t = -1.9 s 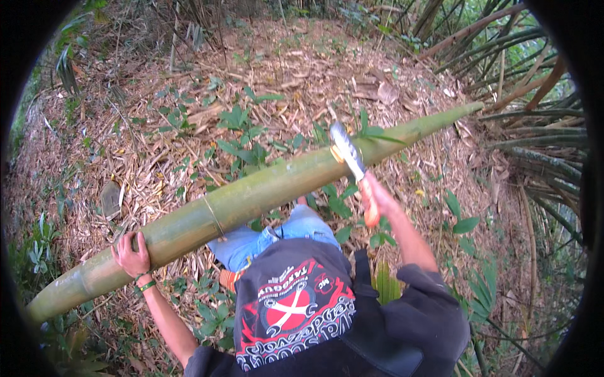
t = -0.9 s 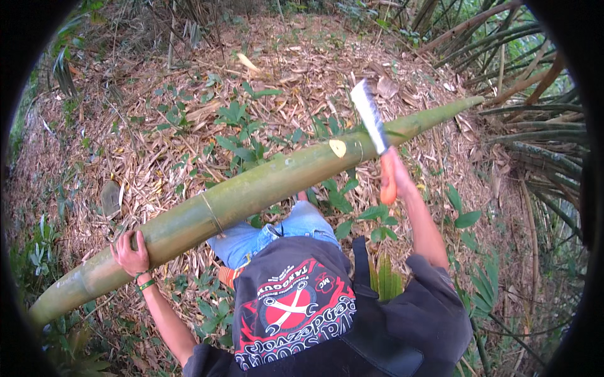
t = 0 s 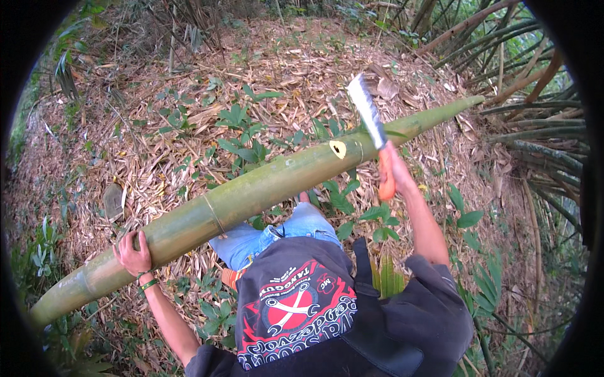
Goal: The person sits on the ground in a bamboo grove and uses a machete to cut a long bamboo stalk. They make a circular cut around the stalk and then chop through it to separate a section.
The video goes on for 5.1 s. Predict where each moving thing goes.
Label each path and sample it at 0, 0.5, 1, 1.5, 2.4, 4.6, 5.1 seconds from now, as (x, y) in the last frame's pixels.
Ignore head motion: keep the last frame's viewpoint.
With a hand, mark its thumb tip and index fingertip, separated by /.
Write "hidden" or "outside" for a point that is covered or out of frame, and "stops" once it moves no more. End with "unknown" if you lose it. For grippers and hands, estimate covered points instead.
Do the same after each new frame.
machete with orange handle: (376, 133) (383, 123) (387, 121) (394, 118) (350, 165) (339, 168) (339, 162)
right hand: (391, 142)/(382, 159) (395, 133)/(386, 151) (398, 130)/(387, 148) (404, 131)/(392, 146) (359, 168)/(353, 183) (354, 197)/(358, 196) (348, 192)/(352, 191)

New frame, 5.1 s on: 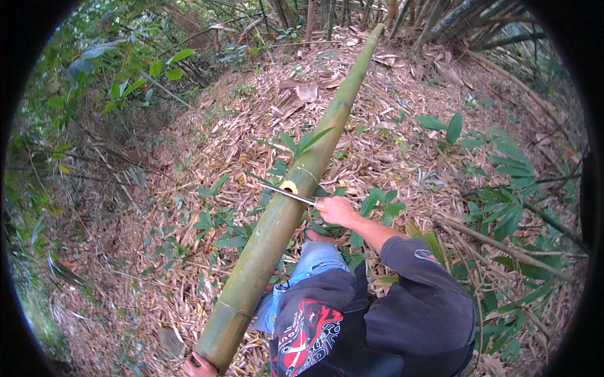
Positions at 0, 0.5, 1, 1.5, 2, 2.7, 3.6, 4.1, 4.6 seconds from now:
machete with orange handle: (298, 198) (291, 199) (295, 197) (293, 199) (258, 144) (271, 174) (231, 158) (237, 153) (237, 159)
left hand: (193, 352)/(191, 356) (207, 360)/(193, 356) (197, 351)/(192, 354) (199, 361)/(196, 364) (199, 355)/(195, 357) stops
right hand: (324, 214)/(328, 209) (321, 216)/(324, 211) (324, 215)/(326, 210) (322, 214)/(326, 208) (281, 167)/(299, 177) (288, 195)/(305, 198) (264, 184)/(285, 194) (268, 183)/(285, 189) (267, 188)/(285, 195)

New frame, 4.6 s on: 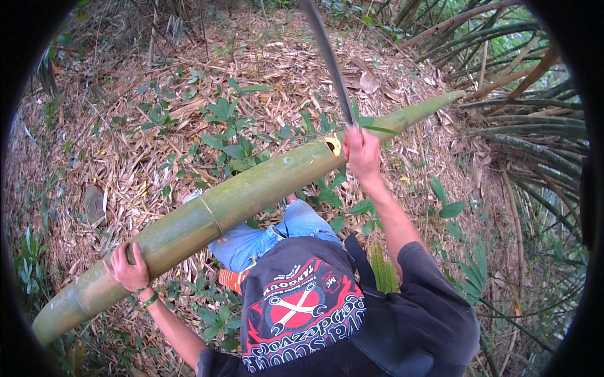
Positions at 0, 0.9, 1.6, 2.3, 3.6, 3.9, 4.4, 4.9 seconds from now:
machete with orange handle: (341, 89) (337, 155) (354, 144) (387, 113) (352, 170) (386, 136) (352, 162) (349, 159)
right hand: (347, 134)/(345, 151) (346, 166)/(350, 181) (362, 153)/(359, 176) (396, 131)/(383, 150) (363, 169)/(361, 187) (383, 149)/(371, 165) (369, 156)/(359, 172) (369, 158)/(362, 170)

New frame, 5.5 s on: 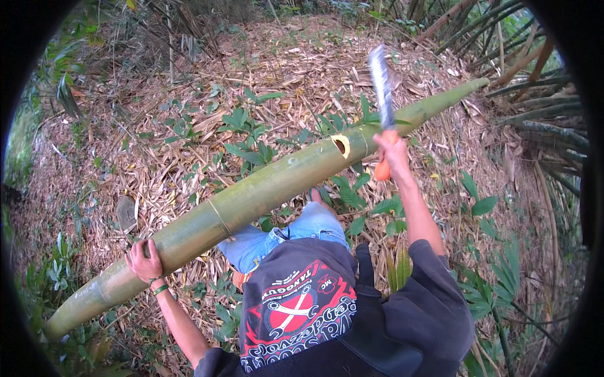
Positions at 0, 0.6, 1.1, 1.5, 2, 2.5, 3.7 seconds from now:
machete with orange handle: (386, 111) (406, 105) (407, 111) (405, 106) (355, 167) (385, 94) (346, 137)
right hand: (375, 140)/(380, 144) (386, 142)/(388, 146) (381, 149)/(382, 150) (391, 142)/(393, 144) (356, 192)/(360, 191) (370, 143)/(373, 142) (357, 160)/(365, 158)

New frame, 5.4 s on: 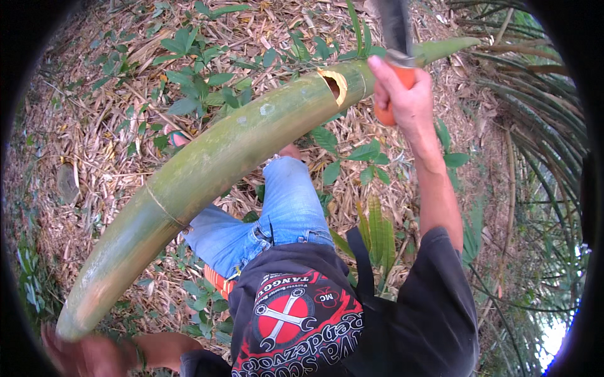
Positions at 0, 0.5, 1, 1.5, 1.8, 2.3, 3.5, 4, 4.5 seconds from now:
machete with orange handle: (398, 38) (354, 10) (348, 6) outside (344, 66) (348, 63) (357, 95) (423, 75) (391, 96)
right hand: (370, 69)/(377, 86) (362, 69)/(370, 75) (354, 66)/(364, 73) (356, 55)/(364, 62) (370, 93)/(376, 96) (370, 96)/(378, 96) (349, 133)/(352, 134) (388, 112)/(386, 116) (376, 114)/(376, 119)

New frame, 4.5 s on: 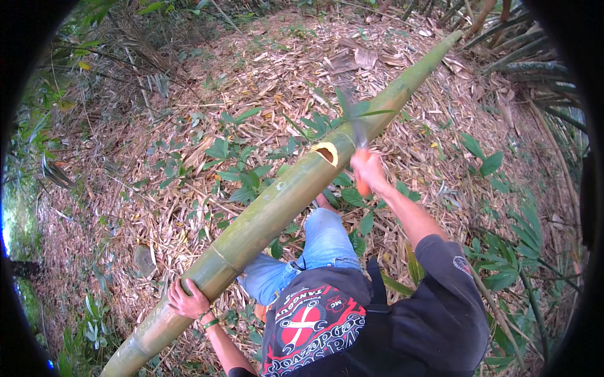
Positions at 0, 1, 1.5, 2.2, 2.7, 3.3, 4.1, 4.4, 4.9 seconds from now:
machete with orange handle: (360, 139) (346, 162) (349, 151) (354, 164) (355, 171) (362, 138) (352, 166) (367, 109) (328, 169)
right hand: (356, 159)/(358, 163) (354, 179)/(357, 178) (355, 174)/(360, 172) (363, 179)/(365, 179) (364, 193)/(368, 193) (369, 172)/(371, 170) (362, 191)/(364, 187) (360, 164)/(368, 168) (347, 202)/(353, 200)

